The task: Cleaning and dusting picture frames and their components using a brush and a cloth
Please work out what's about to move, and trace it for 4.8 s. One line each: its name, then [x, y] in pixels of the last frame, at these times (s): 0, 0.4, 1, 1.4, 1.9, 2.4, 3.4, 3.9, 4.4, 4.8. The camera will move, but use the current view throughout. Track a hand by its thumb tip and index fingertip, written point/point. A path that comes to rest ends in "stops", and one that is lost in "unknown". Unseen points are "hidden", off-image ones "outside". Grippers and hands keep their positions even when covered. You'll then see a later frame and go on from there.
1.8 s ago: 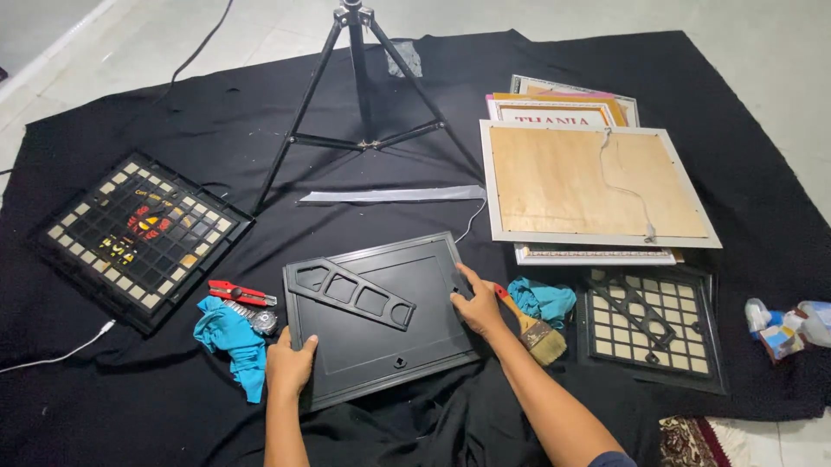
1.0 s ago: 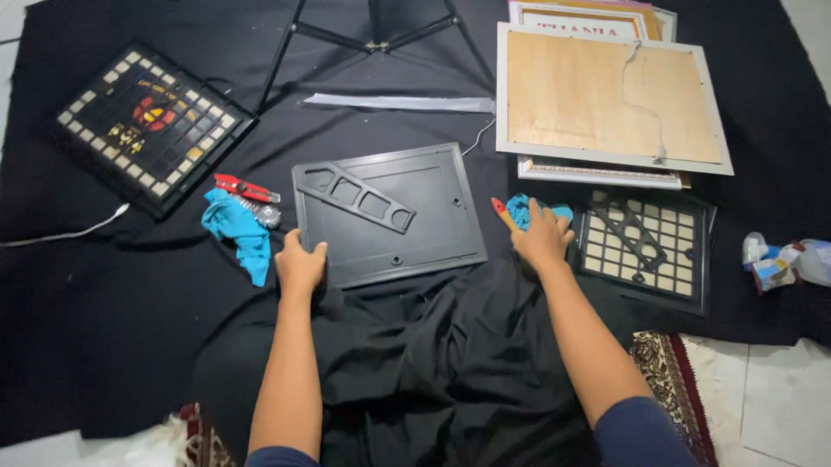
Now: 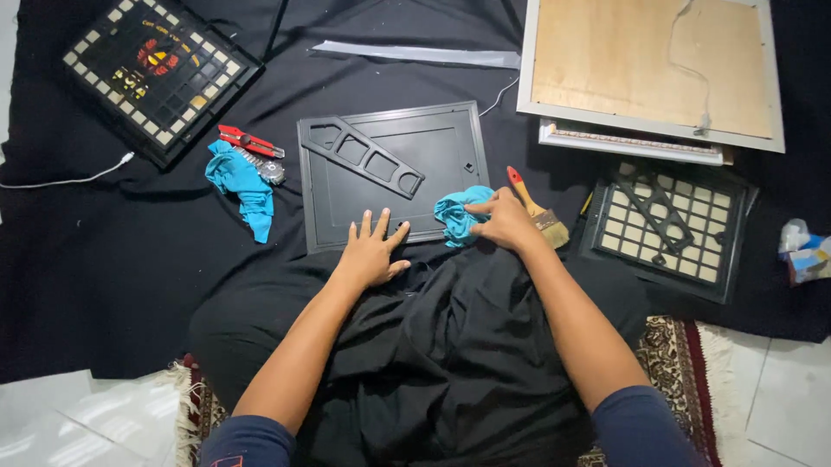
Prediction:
crumpled teal cloth: [461, 214] [491, 186] [522, 175] [522, 175] [514, 176] [517, 179] [508, 181] [400, 188] [351, 218] [412, 233]
left hand: [407, 265]/[407, 225] [409, 257]/[405, 221] [463, 252]/[469, 221] [470, 251]/[477, 218] [476, 246]/[474, 216] [471, 250]/[467, 211] [308, 228]/[289, 222] [309, 225]/[292, 210] stops
right hand: [473, 231]/[468, 210] [502, 190]/[509, 179] [538, 173]/[541, 169] [537, 171]/[539, 170] [528, 170]/[530, 169] [532, 171]/[535, 171] [492, 199]/[508, 173] [378, 208]/[381, 204] [352, 237]/[346, 227] [402, 231]/[405, 222]

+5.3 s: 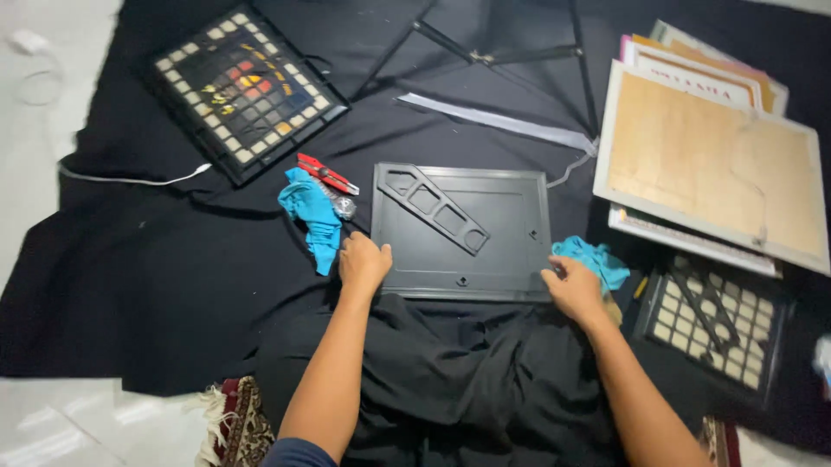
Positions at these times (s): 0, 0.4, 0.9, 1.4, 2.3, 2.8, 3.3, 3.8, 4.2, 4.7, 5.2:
large black picture frame with solid back: [461, 232] [460, 232] [468, 232] [480, 244] [134, 327] [111, 333] [126, 315] [143, 295] stops
small black frame with beige grid back: [713, 327] [713, 327] [713, 327] [713, 327] [713, 327] [713, 327] [713, 327] [713, 327] [725, 310] [758, 330] [680, 311]
left hand: [385, 247]/[358, 243] [396, 249]/[365, 248] [392, 240]/[374, 245] [380, 251]/[362, 253] [18, 404]/[31, 428] [8, 395]/[15, 417] unknown
right hand: [545, 274]/[552, 263] [524, 264]/[549, 257] [539, 259]/[562, 261] [564, 296]/[597, 285] [229, 313]/[245, 273] [223, 331]/[226, 293] [436, 293]/[429, 279] [794, 401]/[788, 388] [787, 366]/[807, 379] [825, 374]/[829, 401] [761, 377]/[762, 381]

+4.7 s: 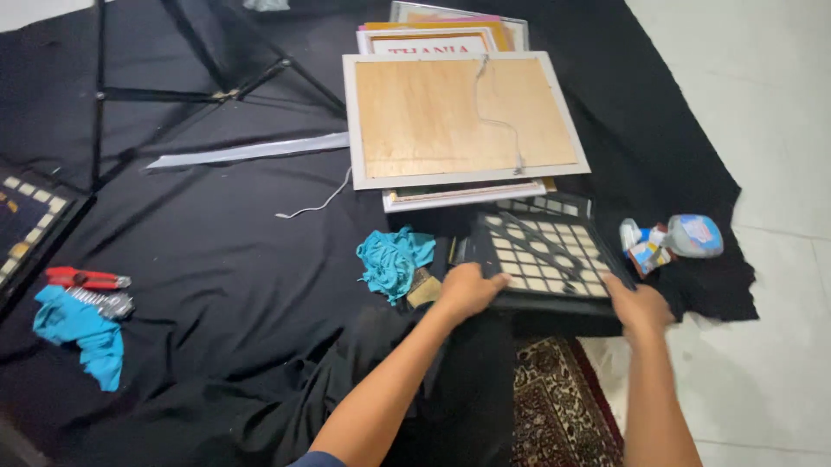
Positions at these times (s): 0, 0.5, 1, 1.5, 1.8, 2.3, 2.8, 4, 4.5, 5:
crumpled teal cloth: [393, 261] [393, 261] [393, 261] [393, 261] [393, 261] [359, 253] [343, 260] stops
small black frame with beige grid back: [548, 259] [429, 283] [247, 266] [254, 263] [248, 271] [242, 274] [244, 269] stops
paintbrush with red-tipped handle: [423, 288] [423, 288] [423, 288] [423, 288] [423, 288] [419, 274] [414, 260] [184, 341] [177, 335] [307, 288]
left hand: [504, 279]/[479, 284] [339, 353]/[321, 356] [183, 332]/[181, 332] [180, 324]/[164, 316] [179, 325]/[164, 315] [167, 327]/[159, 319] [167, 330]/[161, 327] [156, 336]/[161, 332] [163, 338]/[165, 335] [166, 339]/[163, 338]
right hand: [608, 277]/[627, 297] [493, 323]/[506, 322] [298, 271]/[322, 263] [310, 273]/[330, 264] [311, 266]/[318, 262] [335, 256]/[341, 254] [379, 285]/[405, 260] [166, 351]/[157, 347] [164, 345]/[161, 344] [288, 302]/[279, 295]

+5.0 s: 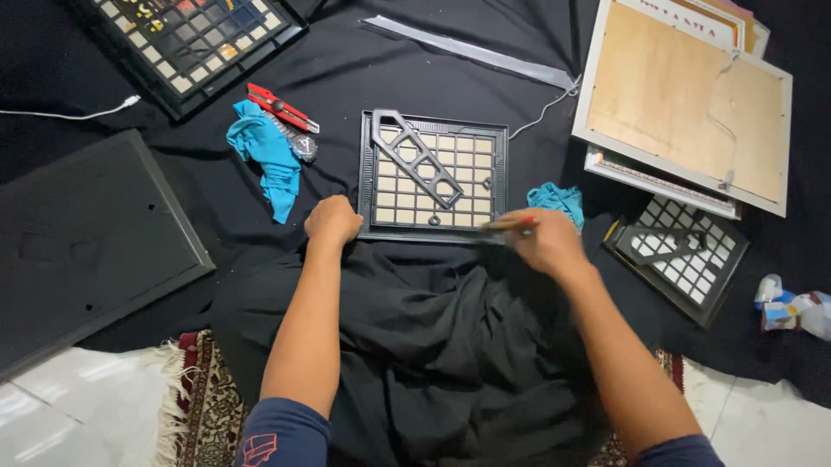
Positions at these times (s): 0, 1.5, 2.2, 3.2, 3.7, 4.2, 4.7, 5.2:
paintbrush with red-tipped handle: [506, 227] [518, 131] [520, 131] [448, 109] [457, 87] [387, 117] [421, 230] [456, 210]
left hand: [354, 219]/[342, 215] [355, 216]/[351, 192] [363, 219]/[355, 190] [365, 215]/[356, 189] [366, 214]/[355, 187] [367, 210]/[353, 186] [368, 199]/[354, 193] [367, 213]/[360, 202]
right hand: [510, 237]/[500, 226] [507, 128]/[517, 130] [496, 130]/[508, 130] [439, 114]/[432, 103] [443, 93]/[447, 87] [367, 112]/[375, 116] [413, 231]/[402, 219] [442, 219]/[445, 206]

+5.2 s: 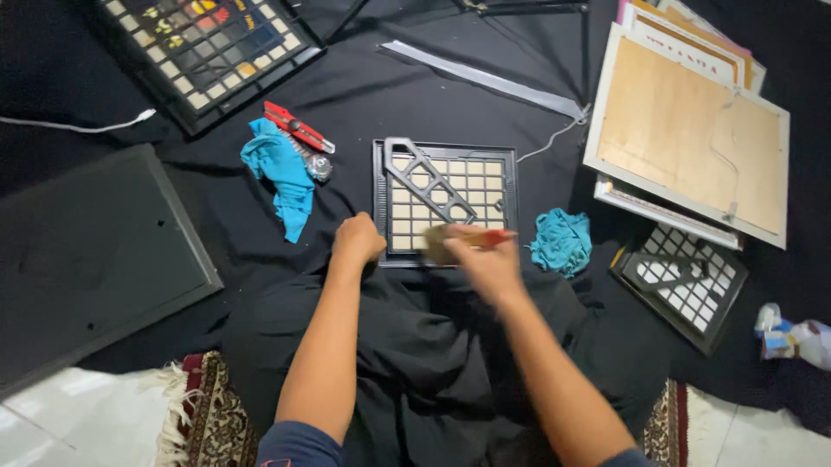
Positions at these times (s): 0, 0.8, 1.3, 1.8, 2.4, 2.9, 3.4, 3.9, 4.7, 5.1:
paintbrush with red-tipped handle: [461, 241] [413, 185] [418, 241] [418, 152] [491, 165] [513, 215] [423, 255] [538, 164] [528, 248] [482, 259]
right hand: [452, 254]/[455, 241] [407, 190]/[409, 185] [422, 236]/[420, 231] [407, 170]/[407, 164] [478, 171]/[487, 170] [506, 216]/[509, 222] [417, 260]/[415, 249] [531, 160]/[538, 160] [521, 246]/[525, 251] [474, 261]/[474, 260]

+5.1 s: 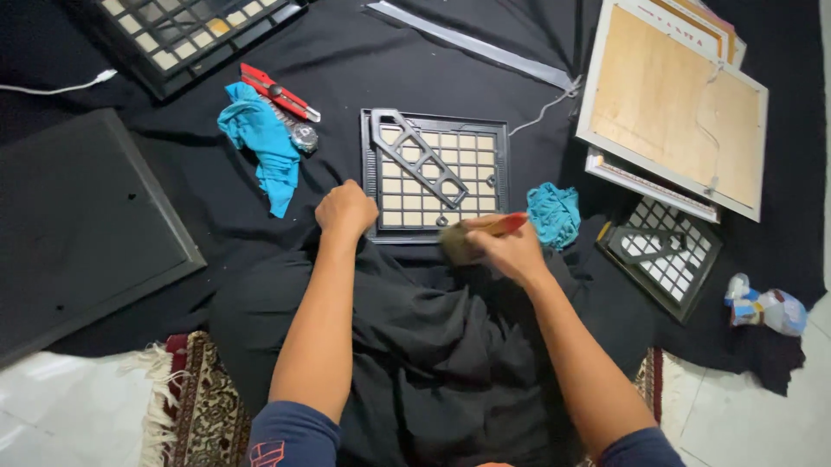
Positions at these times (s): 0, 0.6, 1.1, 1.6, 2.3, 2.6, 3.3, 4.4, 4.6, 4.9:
paintbrush with red-tipped handle: [478, 233] [424, 232] [400, 227] [391, 219] [386, 222] [418, 219] [377, 126] [442, 68] [482, 92] [534, 119]
left hand: [363, 201]/[352, 198] [361, 178]/[349, 175] [358, 174]/[347, 170] [355, 171]/[340, 165] [355, 173]/[342, 167] [361, 191]/[349, 188] [356, 197]/[353, 197] [402, 141]/[401, 126] stops
right hand: [470, 236]/[469, 235] [408, 233]/[412, 231] [392, 232]/[388, 220] [375, 225]/[373, 214] [380, 231]/[378, 223] [410, 230]/[408, 221] [367, 128]/[371, 121] [449, 65]/[448, 64] [489, 87]/[493, 87] [537, 112]/[544, 123]

